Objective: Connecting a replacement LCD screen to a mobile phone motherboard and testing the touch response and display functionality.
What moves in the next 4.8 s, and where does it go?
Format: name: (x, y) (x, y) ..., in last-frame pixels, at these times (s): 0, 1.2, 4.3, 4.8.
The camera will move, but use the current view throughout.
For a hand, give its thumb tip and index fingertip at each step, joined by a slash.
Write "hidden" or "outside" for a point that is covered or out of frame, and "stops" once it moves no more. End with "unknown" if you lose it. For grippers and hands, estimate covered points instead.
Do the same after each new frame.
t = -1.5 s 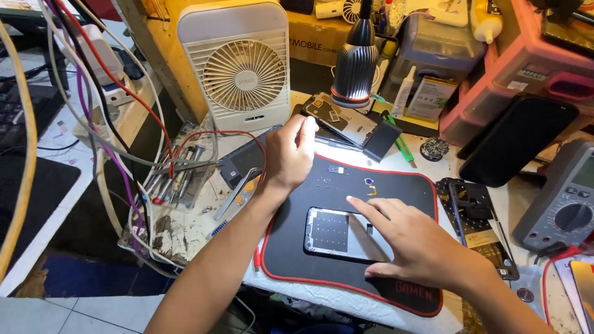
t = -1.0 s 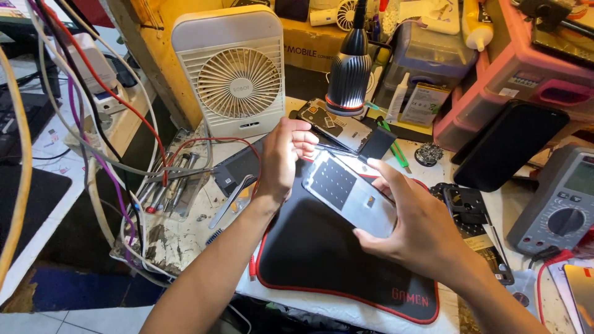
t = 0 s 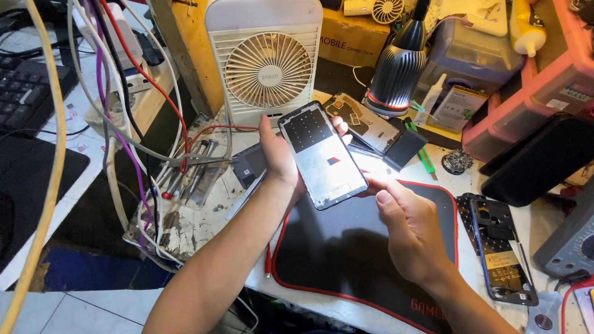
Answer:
silver and black phone mid-frame: (322, 156) (339, 183) (374, 240) (374, 240)
left hand: (267, 110)/(326, 115) (298, 113)/(354, 110) (374, 252)/(365, 237) (543, 277)/(573, 274)
right hand: (385, 194)/(359, 178) (383, 208)/(355, 210) outside outside

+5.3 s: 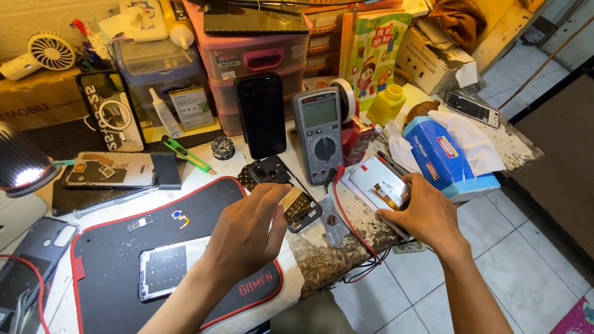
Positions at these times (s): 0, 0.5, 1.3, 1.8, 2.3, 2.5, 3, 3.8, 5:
replacement LCD screen with orange flex cable: (382, 187) (304, 212) (170, 223) (188, 221) (178, 223) (157, 234) (157, 230) (220, 219) (266, 194)
left hand: (278, 210)/(285, 191) (259, 227)/(285, 190) (220, 202)/(221, 190) (232, 203)/(234, 181) (169, 187)/(213, 170) (123, 190)/(214, 196) (126, 185)/(215, 193) (165, 185)/(240, 215) (212, 208)/(244, 212)
right hand: (377, 212)/(403, 181) (303, 242)/(321, 191) (171, 184)/(170, 148) (170, 172)/(176, 144) (193, 154)/(193, 152) (215, 154)/(214, 147) (390, 170)/(398, 167) (289, 195)/(274, 205) (284, 220)/(283, 192)

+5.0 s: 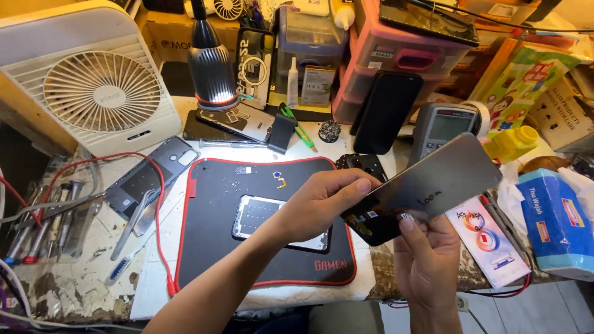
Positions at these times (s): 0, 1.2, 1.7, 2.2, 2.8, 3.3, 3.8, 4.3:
silver and black phone mid-frame: (274, 221) (274, 221) (274, 221) (290, 218) (287, 231) (274, 220) (253, 168) (227, 143)
replacement LCD screen with orange flex cable: (422, 189) (389, 275) (385, 268) (380, 264) (339, 242) (335, 240) (359, 139) (324, 126)
left hand: (367, 183)/(383, 198) (372, 256)/(366, 269) (279, 254)/(293, 208) (273, 243)/(299, 183) (267, 198)/(252, 228) (248, 189)/(246, 216) (223, 154)/(268, 151) (198, 130)/(246, 125)
right hand: (405, 220)/(408, 194) (395, 290)/(359, 241) (410, 290)/(370, 241) (400, 283)/(363, 232) (343, 251)/(341, 214) (331, 253)/(350, 207) (360, 152)/(363, 118) (318, 142)/(335, 99)

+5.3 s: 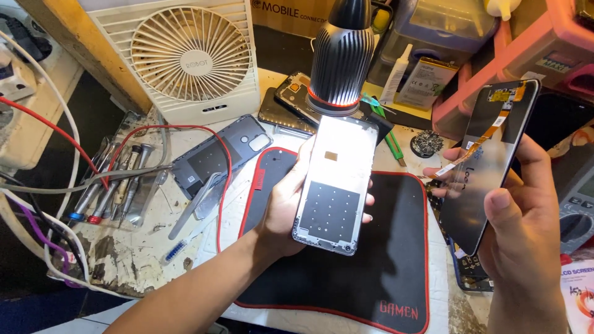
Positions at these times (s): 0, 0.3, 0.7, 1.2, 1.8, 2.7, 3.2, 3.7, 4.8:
silver and black phone mid-frame: (336, 183) (339, 190) (348, 199) (342, 196) (346, 204) (375, 197) (370, 213) (363, 211) (372, 215)
replacement LCD screen with orange flex cable: (484, 165) (481, 166) (472, 172) (424, 189) (453, 194) (456, 181) (476, 185) (468, 197) (419, 198)
left hand: (308, 148)/(365, 160) (313, 154)/(370, 169) (319, 160)/(364, 174) (317, 152)/(386, 174) (325, 163)/(384, 193) (351, 187)/(369, 162) (371, 226)/(356, 143) (369, 223)/(363, 149) (367, 228)/(362, 155)
right hand: (495, 194)/(498, 131) (490, 193)/(495, 130) (486, 198)/(480, 136) (437, 212)/(393, 162) (473, 220)/(435, 163) (465, 206)/(470, 143) (496, 207)/(488, 143) (476, 221)/(481, 153) (408, 229)/(429, 154)

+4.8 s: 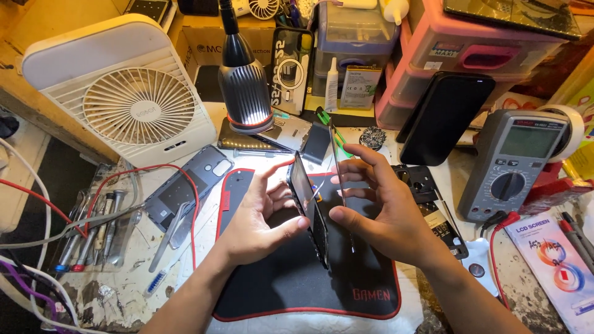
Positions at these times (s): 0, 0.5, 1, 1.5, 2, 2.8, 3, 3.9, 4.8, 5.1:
silver and black phone mid-frame: (309, 210) (305, 209) (303, 215) (298, 215) (298, 216) (295, 220) (296, 220) (299, 214) stops
replacement LCD screen with orange flex cable: (342, 187) (325, 197) (321, 207) (324, 210) (319, 212) (319, 216) (319, 216) (312, 212) stops
right hand: (334, 215)/(346, 149) (319, 235)/(327, 170) (317, 244)/(321, 179) (322, 247)/(325, 186) (320, 250)/(321, 189) (319, 250)/(318, 189) (318, 250)/(318, 189) (311, 253)/(310, 192) stops

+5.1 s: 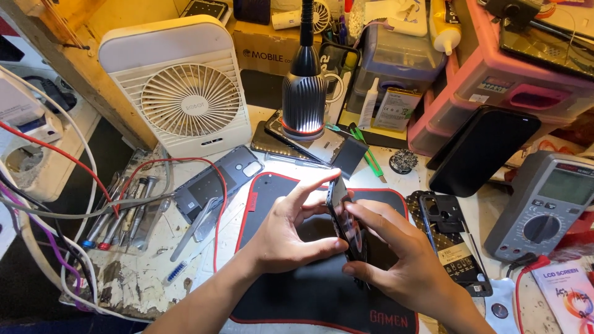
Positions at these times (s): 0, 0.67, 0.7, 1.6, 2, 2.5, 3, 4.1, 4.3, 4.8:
silver and black phone mid-frame: (339, 229) (340, 238) (339, 238) (334, 245) (339, 254) (340, 254) (342, 255) (328, 237) (315, 219) (296, 198)
replacement LCD screen with orange flex cable: (348, 228) (351, 238) (350, 238) (342, 240) (349, 250) (350, 251) (351, 252) (337, 232) (321, 213) (301, 192)
left hand: (342, 245)/(339, 171) (336, 240)/(339, 187) (336, 238)/(338, 184) (318, 211)/(324, 177) (326, 222)/(337, 184) (328, 223)/(339, 173) (329, 222)/(335, 165) (311, 201)/(319, 159) (289, 179)/(308, 155) (268, 160)/(299, 156)
right hand: (344, 268)/(346, 207) (347, 275)/(341, 208) (346, 274)/(340, 207) (395, 333)/(341, 227) (378, 315)/(332, 230) (382, 315)/(336, 231) (380, 316)/(337, 220) (366, 301)/(316, 197) (349, 284)/(316, 200) (334, 232)/(329, 215)

